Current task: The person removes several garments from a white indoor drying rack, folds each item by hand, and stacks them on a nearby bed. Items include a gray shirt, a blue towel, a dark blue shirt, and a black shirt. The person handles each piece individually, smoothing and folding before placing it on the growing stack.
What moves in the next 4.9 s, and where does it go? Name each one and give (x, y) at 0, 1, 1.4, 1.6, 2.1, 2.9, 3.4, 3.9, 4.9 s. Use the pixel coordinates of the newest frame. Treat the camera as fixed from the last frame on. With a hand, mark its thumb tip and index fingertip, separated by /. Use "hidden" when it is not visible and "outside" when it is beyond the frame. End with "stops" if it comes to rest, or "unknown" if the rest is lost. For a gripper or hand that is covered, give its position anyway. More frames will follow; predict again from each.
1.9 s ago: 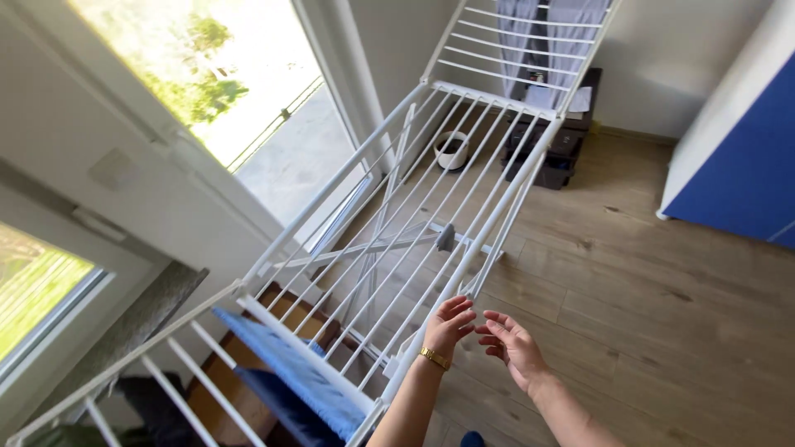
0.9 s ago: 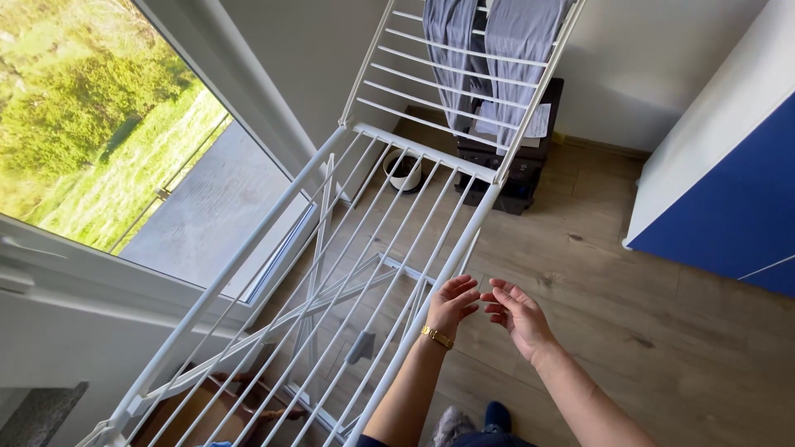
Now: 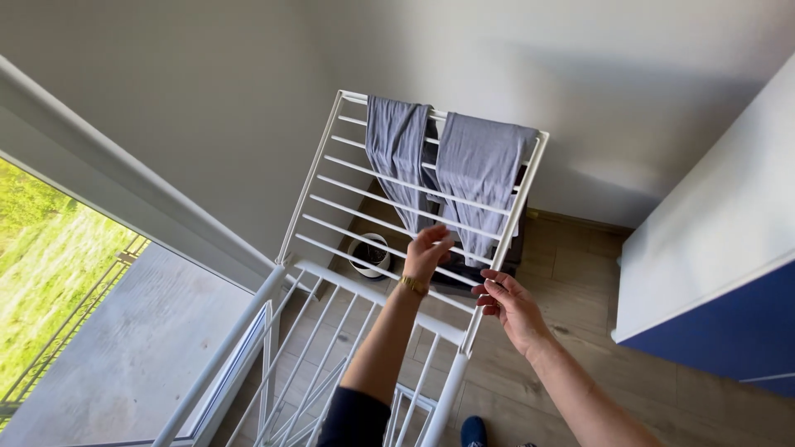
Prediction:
gray sweatpants: (453, 168) (431, 206) (358, 236) (347, 272) (367, 276) (353, 303) (355, 377) (360, 371) (292, 376)
left hand: (454, 240)/(446, 228) (431, 172)/(430, 180) (223, 264)/(230, 273) (258, 331)/(239, 344) (379, 332)/(339, 294) outside outside outside outside
right hand: (487, 283)/(484, 272) (458, 233)/(468, 237) (463, 232)/(473, 241) (453, 230)/(463, 233) (379, 297)/(386, 293) (360, 268)/(373, 274) (333, 373)/(345, 370) (335, 387)/(345, 383) (256, 331)/(233, 315)

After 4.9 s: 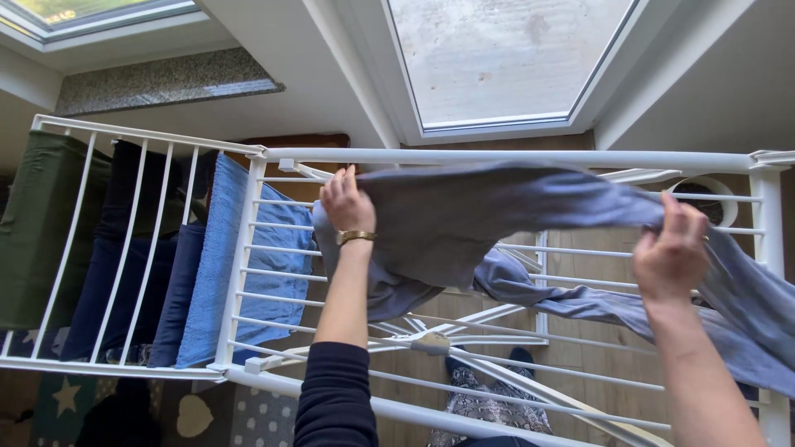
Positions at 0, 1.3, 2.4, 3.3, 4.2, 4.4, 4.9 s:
gray sweatpants: (522, 217) (527, 231) (515, 221) (454, 305) (434, 302) (447, 299) (486, 300)
left hand: (354, 189)/(351, 167) (318, 285)/(331, 280) (359, 234)/(368, 235) (310, 303)/(290, 293) (314, 298)/(296, 290) (304, 286)/(289, 280) (437, 289)/(440, 271)
right hand: (653, 233)/(666, 194) (655, 328)/(635, 305) (705, 272)/(689, 268) (361, 330)/(351, 299) (346, 299)/(351, 271) (374, 310)/(374, 273) (500, 324)/(506, 304)

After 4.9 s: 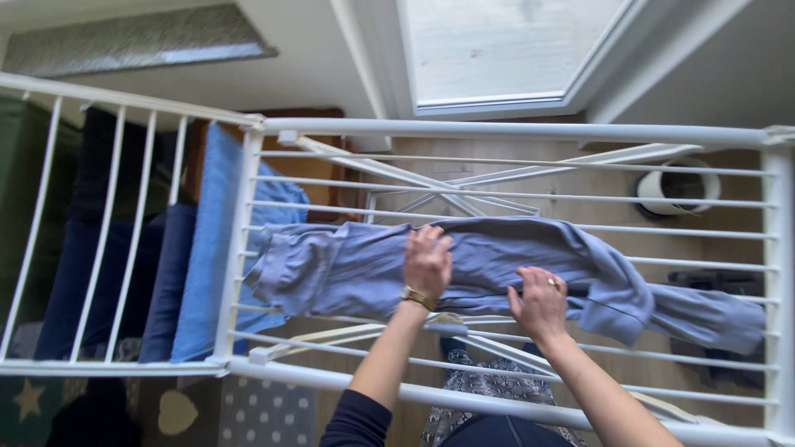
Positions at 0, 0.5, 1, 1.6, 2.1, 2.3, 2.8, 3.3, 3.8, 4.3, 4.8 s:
gray sweatpants: (497, 267) (463, 260) (509, 266) (475, 269) (564, 285) (531, 286) (428, 278) (392, 307) (352, 331) (335, 413) (339, 379)
left hand: (447, 257)/(451, 239) (511, 269)/(521, 258) (481, 267)/(485, 258) (472, 295)/(483, 282) (536, 338)/(528, 294) (597, 354)/(571, 273) (489, 295)/(483, 297) (391, 298)/(376, 267) (286, 369)/(306, 375) (262, 396)/(299, 393) (274, 344)/(298, 343)
right hand: (509, 291)/(517, 271) (600, 325)/(599, 292) (768, 307)/(750, 314) (678, 295)/(710, 292) outside (717, 276)/(722, 239) (511, 279)/(516, 242) (452, 286)/(452, 288) (406, 224)/(408, 227) (334, 399)/(326, 389) (339, 352)/(325, 365)

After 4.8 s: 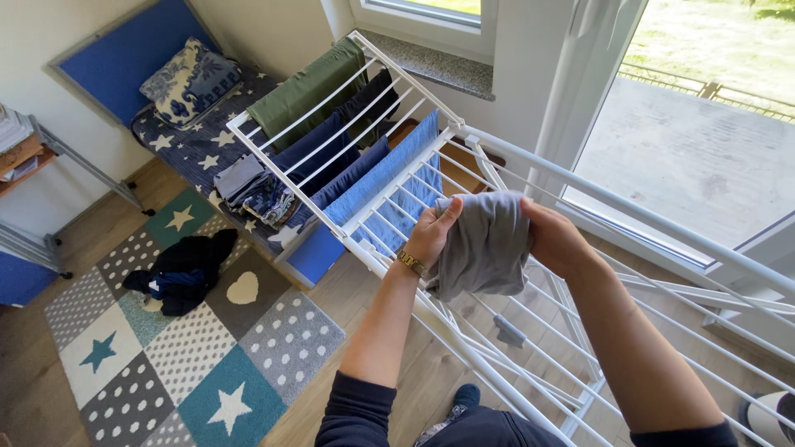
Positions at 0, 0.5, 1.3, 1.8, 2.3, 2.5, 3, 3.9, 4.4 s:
gray sweatpants: (482, 242) (478, 250) (497, 223) (539, 248) (582, 255) (631, 259) (570, 300) (576, 321) (554, 302)
left hand: (455, 205)/(461, 220) (469, 202)/(473, 218) (460, 177)/(451, 184) (530, 185)/(510, 157) (508, 285)/(498, 269) (497, 251)/(502, 249) (472, 296)/(498, 284) (555, 295)/(544, 289) (481, 260)/(484, 239)
right hand: (519, 202)/(503, 207) (487, 213)/(477, 230) (554, 177)/(555, 173) (513, 215)/(531, 155) (587, 212)/(584, 201) (686, 208)/(697, 200) (733, 399)/(707, 377) (616, 359)/(615, 354) (582, 343)/(584, 330)

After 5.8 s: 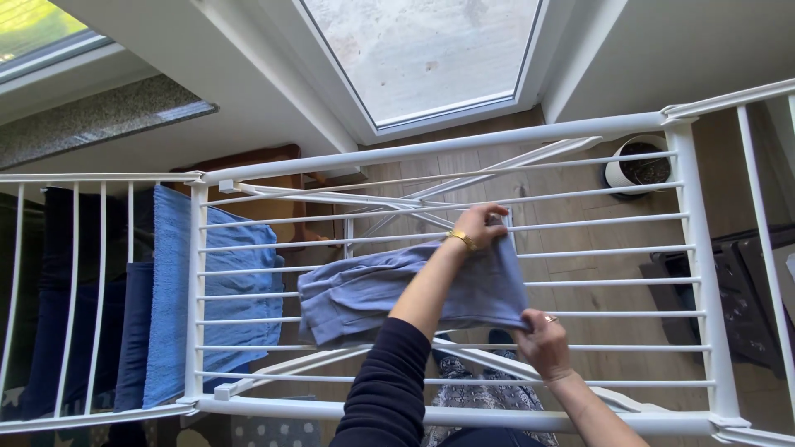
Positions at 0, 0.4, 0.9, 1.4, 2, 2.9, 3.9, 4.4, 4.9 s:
gray sweatpants: (410, 288) (431, 296) (455, 300) (456, 300) (443, 311) (436, 315) (425, 305) (429, 309) (448, 302)
left hand: (505, 231)/(508, 214) (496, 296)/(505, 275) (364, 303)/(331, 279) (514, 360)/(485, 286) (532, 367)/(500, 309) (433, 334)/(401, 300) (479, 241)/(472, 245) (462, 286)/(468, 264) (446, 312)/(429, 281)
right hand: (516, 323)/(523, 318) (499, 325)/(490, 308) (532, 280)/(553, 255) (551, 277)/(548, 267) (412, 317)/(418, 279) (455, 337)/(452, 306) (472, 353)/(474, 356) (460, 326)/(459, 321) (453, 320)/(455, 283)

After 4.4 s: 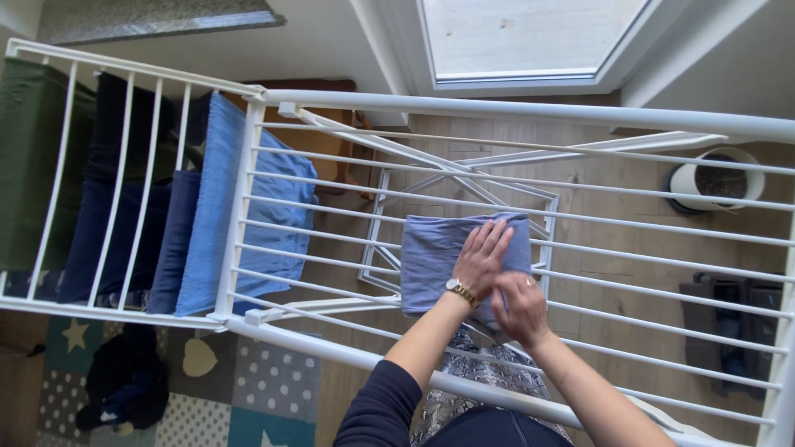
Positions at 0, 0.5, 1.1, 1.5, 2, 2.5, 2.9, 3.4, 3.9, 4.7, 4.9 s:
gray sweatpants: (462, 267) (480, 265) (481, 272) (471, 272) (464, 275) (376, 297) (263, 366) (157, 446) (97, 437) (70, 376) (68, 366)
left hand: (500, 251)/(514, 229) (476, 275)/(464, 240) (461, 267)/(440, 236) (417, 273)/(397, 280) (431, 297)/(410, 290) (347, 322)/(340, 315) (242, 403)/(245, 395) outside outside (63, 401)/(87, 403) (66, 386)/(88, 388)
right hand: (492, 290)/(492, 285) (481, 283)/(492, 247) (521, 294)/(549, 264) (522, 281)/(532, 283) (488, 284)/(499, 278) (396, 300)/(406, 284) (276, 366)/(285, 346) (164, 439)/(177, 416) (99, 428)/(114, 408) (59, 368)/(74, 351) (49, 361)/(70, 346)

